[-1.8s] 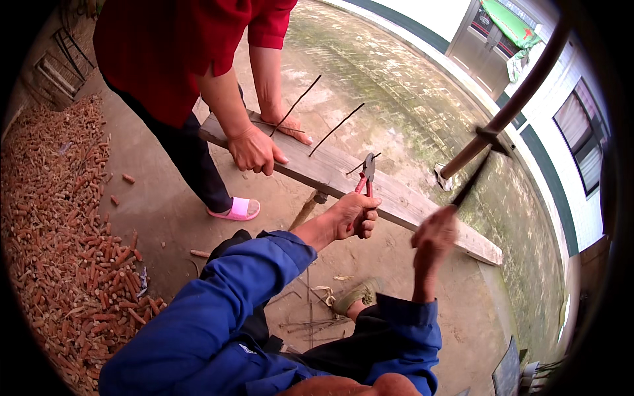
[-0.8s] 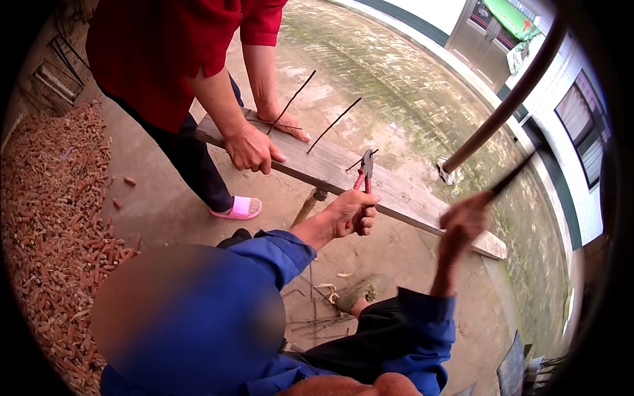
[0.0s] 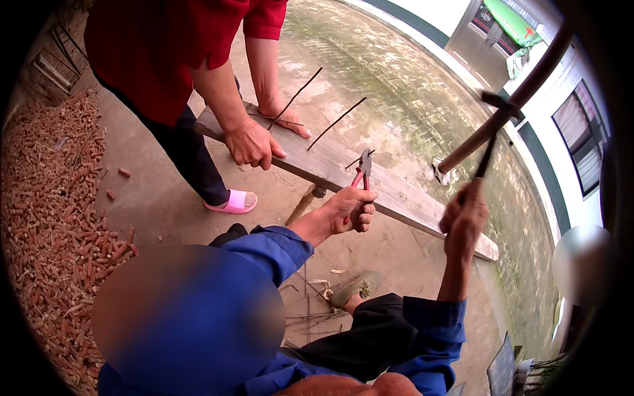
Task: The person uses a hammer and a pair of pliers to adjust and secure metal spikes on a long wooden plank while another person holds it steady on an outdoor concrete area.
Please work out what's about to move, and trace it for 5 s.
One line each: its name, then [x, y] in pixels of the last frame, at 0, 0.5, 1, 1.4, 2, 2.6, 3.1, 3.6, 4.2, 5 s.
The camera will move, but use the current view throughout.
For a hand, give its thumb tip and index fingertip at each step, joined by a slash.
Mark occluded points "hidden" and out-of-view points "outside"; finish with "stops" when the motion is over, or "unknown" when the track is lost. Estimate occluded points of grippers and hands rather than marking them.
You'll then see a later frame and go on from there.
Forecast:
black claw hammer: [488, 151] [506, 158] [496, 164] [475, 161] [407, 193] [427, 167] [406, 183] [386, 189] [400, 180] [388, 198]
red-handled pliers: [363, 174] [364, 176] [366, 177] [361, 178] [355, 204] [337, 194] [327, 165] [325, 165] [325, 166] [327, 183]
left hand: [378, 194]/[370, 201] [375, 194]/[367, 202] [376, 196]/[368, 204] [375, 197]/[367, 204] [361, 213]/[359, 224] [345, 202]/[343, 211] [319, 180]/[309, 188] [319, 181]/[307, 194] [318, 181]/[305, 194] [333, 184]/[334, 198]
right hand: [481, 186]/[461, 202] [478, 185]/[459, 201] [444, 196]/[433, 202] [428, 200]/[420, 206] [400, 222]/[394, 234] [415, 203]/[414, 213] [402, 211]/[401, 216] [395, 215]/[396, 221] [397, 213]/[400, 223] [383, 212]/[375, 226]

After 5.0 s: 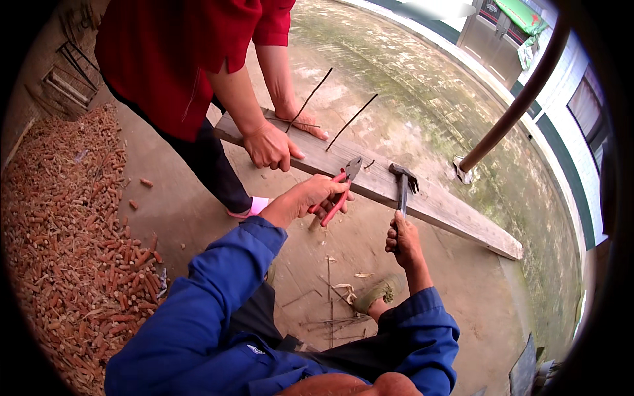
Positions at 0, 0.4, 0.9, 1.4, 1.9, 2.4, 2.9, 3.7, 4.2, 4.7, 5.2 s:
red-handled pliers: [342, 185] [349, 183] [389, 207] [366, 201] [350, 178] [349, 176] [350, 170] [353, 166] [357, 168] [361, 178] [364, 200]
left hand: [347, 185]/[349, 199] [357, 186]/[360, 198] [390, 204]/[397, 227] [369, 198]/[366, 218] [332, 178]/[325, 179] [326, 172]/[317, 178] [328, 171]/[315, 164] [328, 186]/[324, 166] [326, 187]/[327, 163] [341, 220]/[338, 178] [344, 227]/[336, 219]
right hand: [399, 212]/[392, 226] [399, 213]/[404, 209] [376, 229]/[362, 238] [361, 215]/[346, 218] [340, 179]/[326, 177] [342, 171]/[329, 171] [341, 165]/[327, 167] [341, 160]/[329, 162] [343, 154]/[331, 160] [352, 178]/[341, 185] [349, 207]/[350, 219]

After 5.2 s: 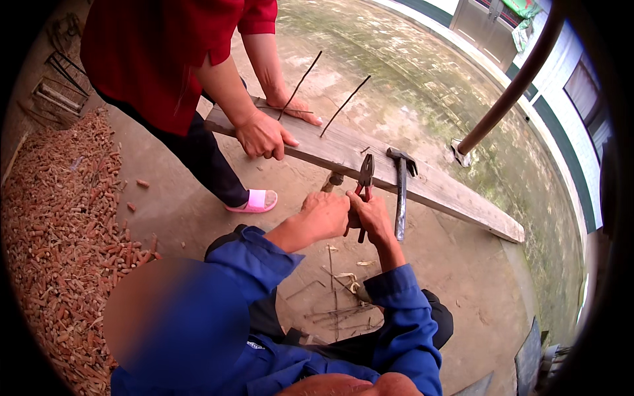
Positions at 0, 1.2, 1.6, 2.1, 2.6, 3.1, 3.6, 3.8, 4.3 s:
black claw hammer: [402, 190] [402, 190] [402, 190] [404, 179] [449, 158] [442, 141] [442, 131] [377, 175] [381, 178]
red-handled pliers: [365, 186] [390, 205] [346, 182] [336, 132] stops
left hand: [345, 215]/[337, 207] [376, 199]/[369, 203] [364, 169]/[356, 181] [342, 137]/[334, 135] stops
right hand: [349, 194]/[351, 206] [389, 202]/[378, 206] [413, 196]/[415, 189] [398, 203]/[395, 212] [432, 193]/[418, 200] [431, 182]/[419, 196] [431, 175]/[421, 188] [397, 191]/[396, 202] [389, 206]/[397, 214]

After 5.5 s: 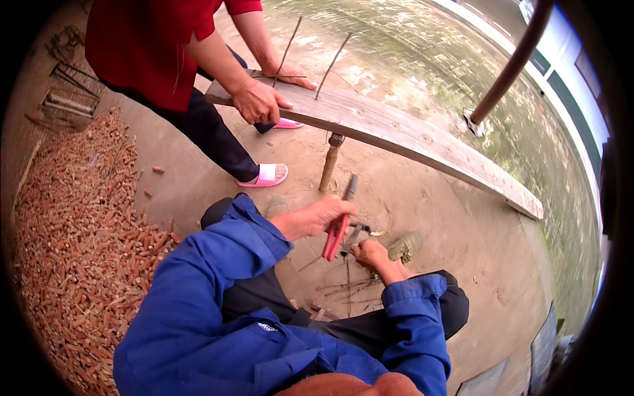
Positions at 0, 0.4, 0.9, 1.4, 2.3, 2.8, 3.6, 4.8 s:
black claw hammer: [354, 238] [333, 254] stops
red-handled pliers: [343, 212] [353, 237] [331, 226] [319, 218] [336, 220] [341, 199] [339, 186] [342, 182]
left hand: [356, 211]/[349, 214] [366, 246]/[361, 247] [333, 240]/[329, 242] [333, 217]/[327, 226] [347, 218]/[342, 221] [344, 210]/[346, 203] [337, 186]/[348, 183] [351, 187]/[350, 195]
right hand: [353, 245]/[359, 254] [360, 170]/[358, 155] [353, 163]/[352, 157] [353, 170]/[364, 169] [377, 191]/[385, 203] [373, 189]/[377, 199] [371, 190]/[374, 198] [397, 194]/[397, 212]

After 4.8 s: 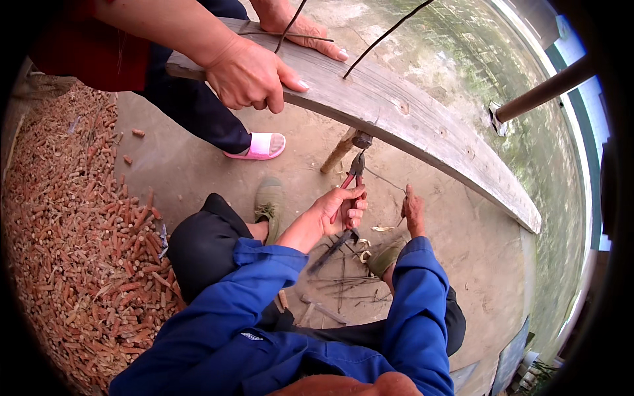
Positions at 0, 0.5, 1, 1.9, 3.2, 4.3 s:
black claw hammer: [334, 248] [334, 248] [334, 248] [350, 249] [381, 187] [406, 249]
red-handled pliers: [354, 178] [359, 179] [353, 178] [362, 174] [354, 175] [350, 207]
bent metal wire spike: [386, 180] [406, 174] [402, 173] [406, 168] [409, 176] [384, 171]
left hand: [364, 186]/[362, 196] [368, 187]/[366, 197] [361, 185]/[367, 192] [378, 184]/[378, 195] [371, 194]/[367, 202] [354, 214]/[358, 226]
right hand: [407, 186]/[404, 206] [440, 169]/[443, 189] [424, 188]/[433, 180] [346, 249]/[343, 258] [392, 205]/[398, 213] [405, 251]/[401, 270]

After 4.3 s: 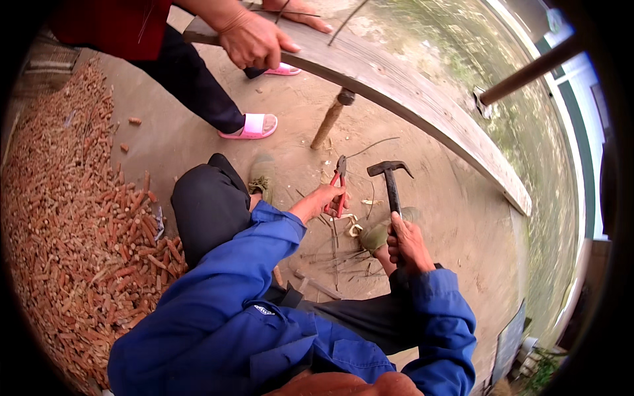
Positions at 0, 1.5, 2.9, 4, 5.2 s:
black claw hammer: [392, 193] [372, 200] [425, 124] [436, 98] [340, 185]
red-handled pliers: [340, 180] [332, 130] [310, 213] [319, 295] [289, 164]
bent metal wire spike: [371, 146] [340, 164] stops
left hand: [344, 187]/[349, 199] [324, 147]/[312, 149] [298, 232]/[294, 234] [299, 310]/[295, 308] [287, 186]/[275, 190]
right hand: [395, 213]/[392, 233] [373, 215]/[373, 225] [411, 142]/[407, 154] [426, 147]/[423, 154] [339, 183]/[341, 188]

